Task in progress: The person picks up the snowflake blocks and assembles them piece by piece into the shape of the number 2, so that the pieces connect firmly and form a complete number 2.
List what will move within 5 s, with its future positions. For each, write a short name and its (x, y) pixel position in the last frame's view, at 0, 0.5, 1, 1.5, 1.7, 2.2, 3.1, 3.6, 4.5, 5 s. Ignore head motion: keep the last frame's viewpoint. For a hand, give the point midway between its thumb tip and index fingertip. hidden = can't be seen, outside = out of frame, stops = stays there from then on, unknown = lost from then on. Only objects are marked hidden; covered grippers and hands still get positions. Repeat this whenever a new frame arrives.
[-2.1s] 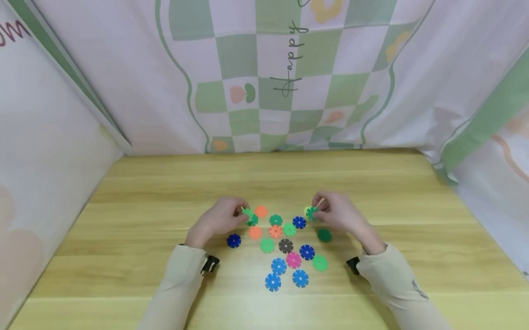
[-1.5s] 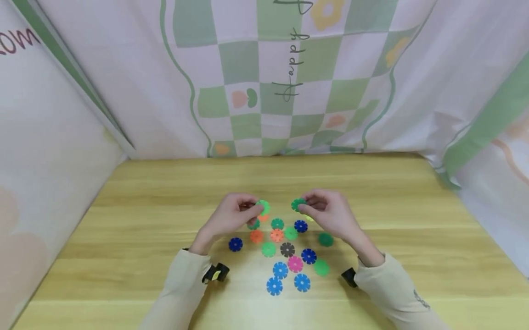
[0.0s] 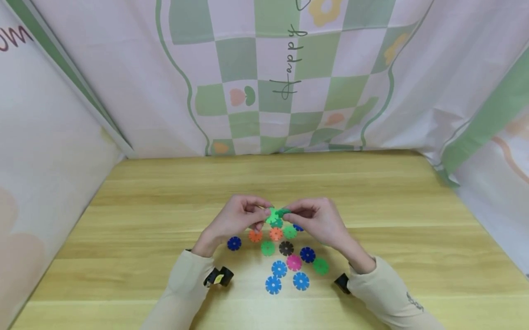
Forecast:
light green snowflake block: (273, 216) (271, 218) (273, 217) (269, 212) (265, 208) (262, 207) (263, 208) (264, 211) hidden hidden
dark green snowflake block: (324, 238) (324, 238) (324, 238) (324, 238) (324, 238) (324, 238) (321, 235) (322, 236) (298, 215) (288, 216)
right hand: (294, 215) (293, 218) (293, 216) (293, 215) (302, 208) (320, 220) (334, 237) (336, 235) (312, 216) (302, 218)

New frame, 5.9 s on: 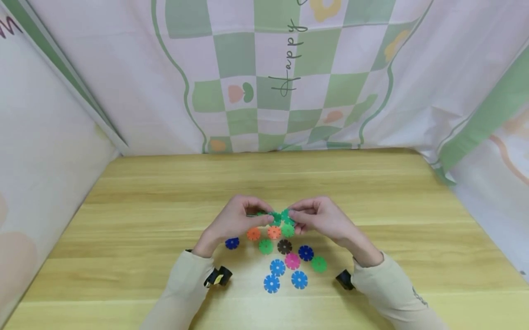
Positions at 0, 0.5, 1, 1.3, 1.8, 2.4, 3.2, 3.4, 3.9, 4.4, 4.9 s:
light green snowflake block: (261, 214) (260, 215) hidden hidden hidden (263, 229) (256, 229) stops
dark green snowflake block: (286, 216) (284, 218) (283, 217) (283, 216) (284, 214) (282, 221) (276, 217) stops
light green snowflake block: (319, 264) (319, 264) (319, 264) (319, 264) (319, 264) (319, 264) (319, 264) (319, 264) (320, 265) (316, 252) (311, 226)
right hand: (300, 216) (297, 215) (299, 213) (300, 211) (299, 210) (294, 214) (313, 248) (316, 251) (322, 257) (328, 251) (320, 232)

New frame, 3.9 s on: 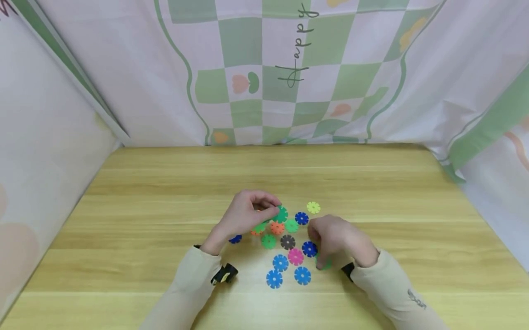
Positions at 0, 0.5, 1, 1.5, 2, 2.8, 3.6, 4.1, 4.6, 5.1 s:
light green snowflake block: (325, 263) (321, 250) (317, 223) (299, 211) (296, 210) (293, 211) (292, 211) (291, 213) stops
right hand: (327, 254) (333, 249) (325, 230) (306, 215) (305, 213) (301, 214) stops

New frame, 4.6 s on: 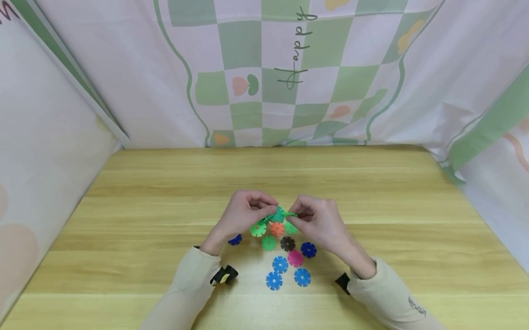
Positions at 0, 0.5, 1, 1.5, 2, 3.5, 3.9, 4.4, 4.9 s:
dark green snowflake block: (279, 214) (278, 214) (277, 213) (267, 212) (261, 210) stops
light green snowflake block: (290, 214) (288, 215) (286, 213) (283, 215) stops
dark blue snowflake block: (308, 250) (308, 250) (308, 250) (308, 250) (305, 248) (292, 214) (290, 215) stops
right hand: (301, 218) (298, 218) (297, 217) (296, 219) (313, 246) (305, 208) (303, 208) stops

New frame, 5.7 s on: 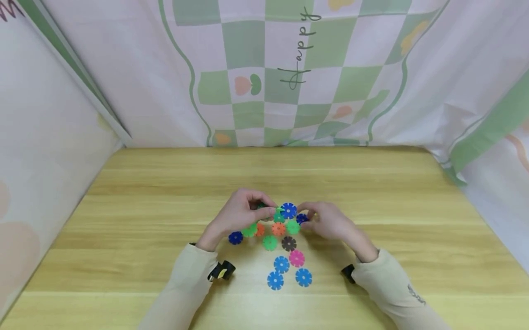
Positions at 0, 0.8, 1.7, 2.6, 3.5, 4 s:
light green snowflake block: (249, 229) (248, 229) (246, 227) (244, 234) (245, 240) (245, 243)
dark green snowflake block: hidden hidden (253, 220) (250, 224) (252, 229) (252, 231)
dark green snowflake block: (261, 206) (261, 205) (260, 214) (257, 218) (258, 221) (258, 222)
light green snowflake block: (279, 212) (278, 209) (274, 205) hidden hidden (267, 216)
dark blue snowflake block: (288, 211) (288, 208) (284, 205) (277, 208) (278, 211) (278, 212)
dark blue snowflake block: (303, 218) (312, 228) (298, 204) (293, 207) stops
right hand: (310, 218) (321, 226) (306, 206) (302, 208) stops

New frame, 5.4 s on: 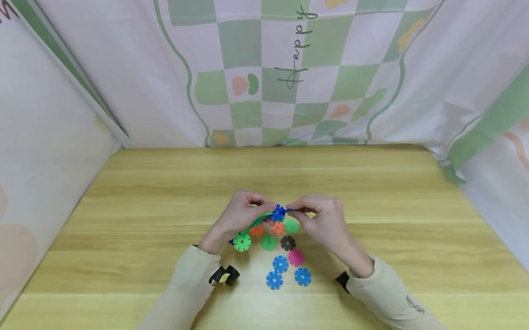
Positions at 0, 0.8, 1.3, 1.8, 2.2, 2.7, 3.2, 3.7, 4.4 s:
light green snowflake block: (242, 242) (246, 251) (234, 241) (235, 242) (236, 243) (238, 245) (237, 250) (234, 252) (229, 244)
dark green snowflake block: (250, 230) (250, 239) (241, 230) (240, 229) (241, 230) (243, 231) (242, 235) (240, 237) (237, 234)
dark green snowflake block: (257, 221) (255, 229) (247, 225) (246, 222) (246, 222) (248, 224) (246, 227) stops
light green snowflake block: (265, 216) (262, 222) (258, 219) (254, 216) (255, 215) (255, 216) (254, 219) stops
dark blue snowflake block: (278, 213) (276, 216) (267, 212) (265, 209) (266, 208) (266, 210) (264, 214) (265, 219) (262, 214)
dark blue snowflake block: (288, 210) (285, 210) (278, 206) (275, 201) (275, 200) (276, 202) (275, 207) stops
yellow snowflake block: hidden hidden hidden hidden (313, 222) (315, 222) (310, 218) (298, 211) (289, 212)
left hand: (287, 208) (291, 207) (285, 208) (281, 201) (281, 201) (281, 199) (283, 203) (288, 210) (285, 208)
right hand: (300, 210) (297, 211) (303, 206) (318, 217) (324, 223) (327, 224) (322, 217) (310, 209) (302, 209)

